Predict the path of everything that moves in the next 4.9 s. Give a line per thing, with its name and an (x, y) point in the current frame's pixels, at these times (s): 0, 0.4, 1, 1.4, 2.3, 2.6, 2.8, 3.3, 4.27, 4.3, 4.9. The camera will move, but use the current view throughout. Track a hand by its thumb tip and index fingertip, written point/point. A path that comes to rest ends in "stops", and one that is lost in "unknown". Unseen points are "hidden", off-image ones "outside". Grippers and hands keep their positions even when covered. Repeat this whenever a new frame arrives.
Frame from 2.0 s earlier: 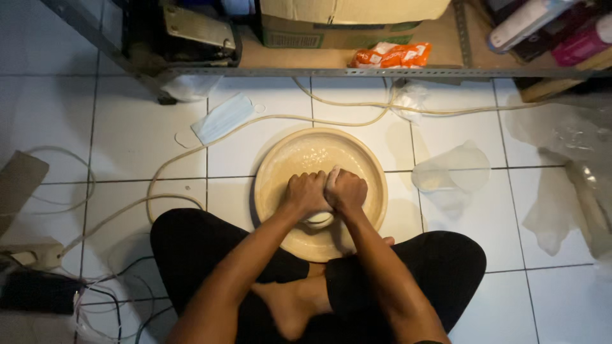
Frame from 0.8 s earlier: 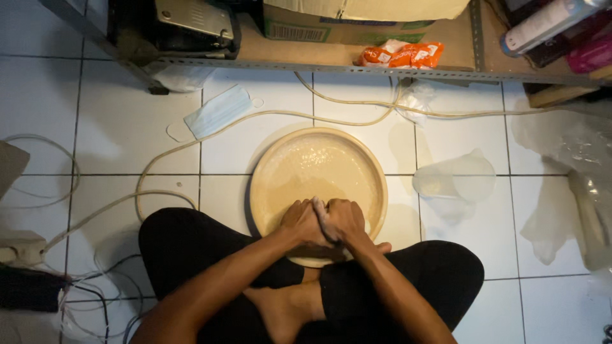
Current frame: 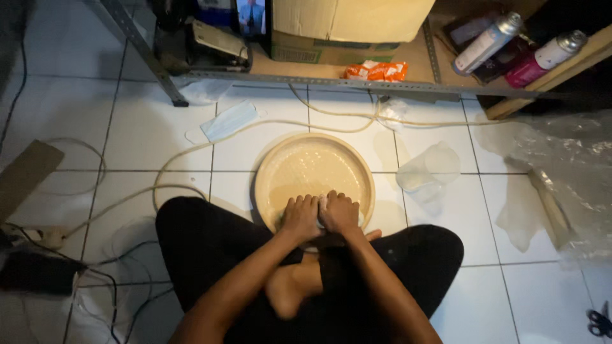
white dough lump: (320, 218) (321, 214) (306, 218) (300, 215) (320, 210) (318, 212) (317, 207) (315, 210) (324, 230) (324, 229) (317, 217)
left hand: (329, 232)/(315, 203) (319, 228)/(311, 194) (306, 216)/(301, 196) (294, 238)/(282, 206) (338, 201)/(315, 185) (338, 186)/(323, 179) (328, 175)/(320, 182) (319, 176)/(313, 182) (325, 209)/(318, 215) (325, 208)/(318, 214) (322, 193)/(318, 201)
right hand: (320, 205)/(331, 199) (334, 201)/(343, 215) (304, 193)/(317, 187) (301, 190)/(313, 193) (314, 175)/(315, 180) (319, 185)/(327, 180) (325, 181)/(325, 178) (323, 176)/(327, 185) (328, 210)/(335, 220) (329, 208)/(335, 219) (323, 203)/(326, 205)

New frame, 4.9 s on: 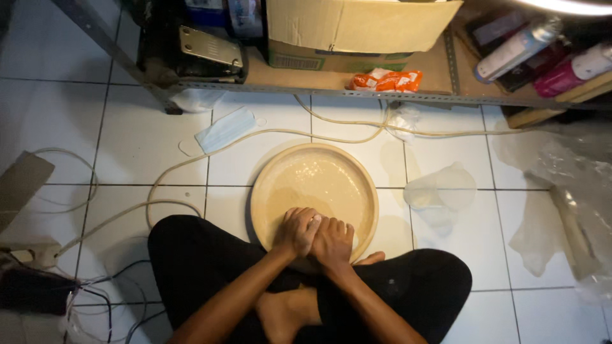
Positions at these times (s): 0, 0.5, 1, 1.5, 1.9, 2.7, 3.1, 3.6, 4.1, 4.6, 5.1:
white dough lump: (314, 243) (315, 217) (317, 229) (310, 248) (314, 245) (313, 242) (322, 239) (309, 239) (294, 235) (308, 229) (321, 235)
left hand: (319, 218)/(316, 224) (317, 180)/(314, 198) (317, 197)/(315, 206) (312, 226)/(307, 227) (313, 225)/(308, 228) (317, 215)/(310, 217) (315, 253)/(311, 216) (298, 237)/(302, 209) (286, 227)/(288, 210) (296, 221)/(295, 221) (333, 214)/(320, 204)
right hand: (321, 228)/(324, 229) (323, 197)/(327, 196) (322, 202)/(329, 205) (321, 228)/(323, 218) (314, 229)/(324, 230) (330, 211)/(333, 213) (345, 243)/(348, 226) (315, 225)/(331, 234) (298, 212)/(313, 212) (319, 194)/(322, 206) (326, 191)/(319, 202)

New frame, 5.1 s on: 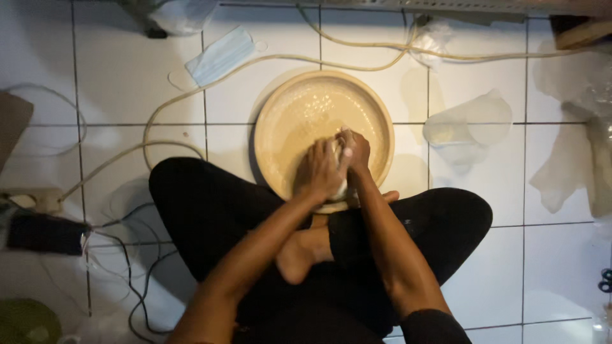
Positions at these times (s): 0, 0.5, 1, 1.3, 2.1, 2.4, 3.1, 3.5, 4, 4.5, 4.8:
white dough lump: (337, 175) (337, 174) (327, 181) (333, 190) (338, 169) (340, 166) (333, 159) (335, 181) (333, 189) (334, 166) (326, 171)
left hand: (352, 151)/(336, 141) (343, 139)/(335, 141) (331, 155)/(329, 150) (311, 197)/(334, 178) (333, 191)/(330, 150) (337, 152)/(337, 140) (350, 164)/(334, 133) (333, 188)/(336, 156) (327, 203)/(332, 154) (346, 178)/(329, 144) (349, 176)/(327, 148)
right hand: (343, 127)/(334, 139) (345, 126)/(336, 137) (336, 169)/(341, 151) (329, 215)/(345, 166) (341, 139)/(345, 134) (340, 127)/(339, 152) (353, 117)/(345, 124) (342, 154)/(345, 160) (334, 170)/(338, 156) (332, 137)/(341, 153) (340, 131)/(345, 146)

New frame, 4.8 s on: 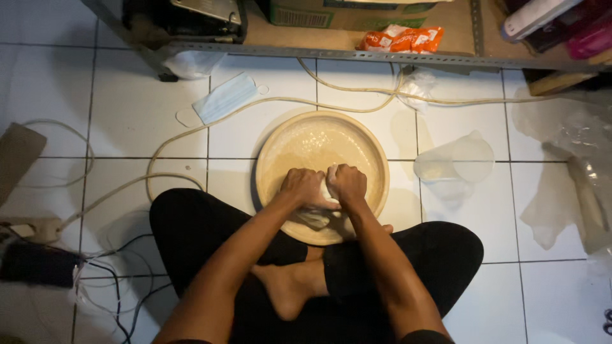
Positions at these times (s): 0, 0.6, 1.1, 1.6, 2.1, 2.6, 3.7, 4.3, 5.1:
white dough lump: (318, 204) (325, 225) (328, 190) (321, 196) (322, 182) (321, 186) (319, 201) (321, 203) (306, 215)
left hand: (341, 208)/(320, 181) (309, 223)/(316, 210) (313, 202)/(326, 168) (323, 215)/(322, 174) (342, 186)/(323, 163) (334, 196)/(316, 168) (333, 213)/(318, 187) (321, 204)/(319, 173) (303, 206)/(306, 178)
right hand: (332, 166)/(337, 179) (333, 241)/(333, 208) (342, 195)/(345, 182) (325, 180)/(333, 178) (332, 159)/(337, 169) (333, 156)/(339, 164) (324, 183)/(332, 193) (332, 175)/(340, 170) (301, 191)/(324, 168)

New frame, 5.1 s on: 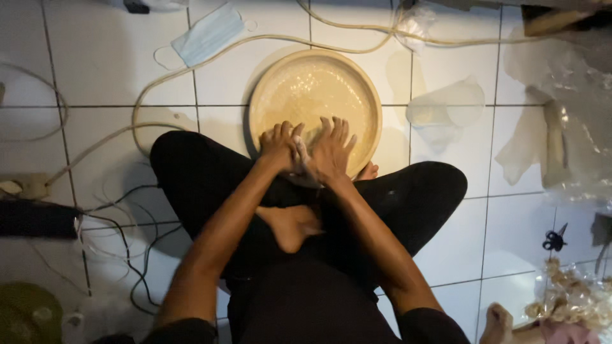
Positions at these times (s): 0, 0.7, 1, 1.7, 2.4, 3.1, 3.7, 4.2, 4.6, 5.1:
white dough lump: (304, 164) (314, 144) (325, 142) (327, 140) (324, 165) (317, 133) (317, 134) (312, 155) (316, 151) (310, 138)
left hand: (300, 156)/(302, 127) (323, 157)/(317, 144) (340, 123)/(322, 109) (336, 120)/(334, 95) (306, 173)/(318, 146) (323, 139)/(321, 102) (323, 121)/(318, 111) (310, 170)/(306, 138) (325, 167)/(313, 132) (331, 147)/(311, 118)
right hand: (300, 142)/(323, 118) (326, 121)/(328, 123) (331, 109)/(325, 118) (325, 106)/(332, 112) (324, 191)/(334, 144) (325, 97)/(329, 114) (326, 98)/(330, 107) (312, 131)/(319, 129) (316, 129)/(322, 136) (320, 100)/(321, 118)

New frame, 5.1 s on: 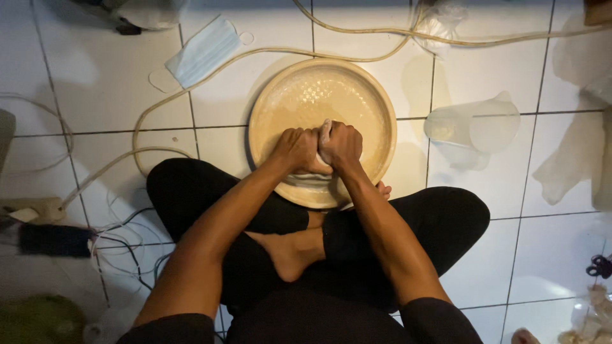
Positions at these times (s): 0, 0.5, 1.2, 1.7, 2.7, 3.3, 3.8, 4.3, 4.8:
white dough lump: (314, 163) (320, 185) (328, 167) (324, 176) (317, 181) (321, 190) (316, 179) stops
left hand: (337, 174)/(317, 139) (320, 192)/(316, 165) (309, 162)/(326, 135) (324, 175)/(326, 153) (309, 183)/(321, 152) (319, 198)/(321, 177) (323, 174)/(315, 155) (316, 201)/(310, 161) (313, 184)/(304, 153)
right hand: (324, 123)/(327, 141) (320, 162)/(327, 160) (332, 175)/(338, 150) (326, 157)/(331, 152) (328, 166)/(334, 151) (320, 191)/(327, 173) (323, 158)/(335, 151) (332, 156)/(341, 145) (347, 201)/(349, 172)

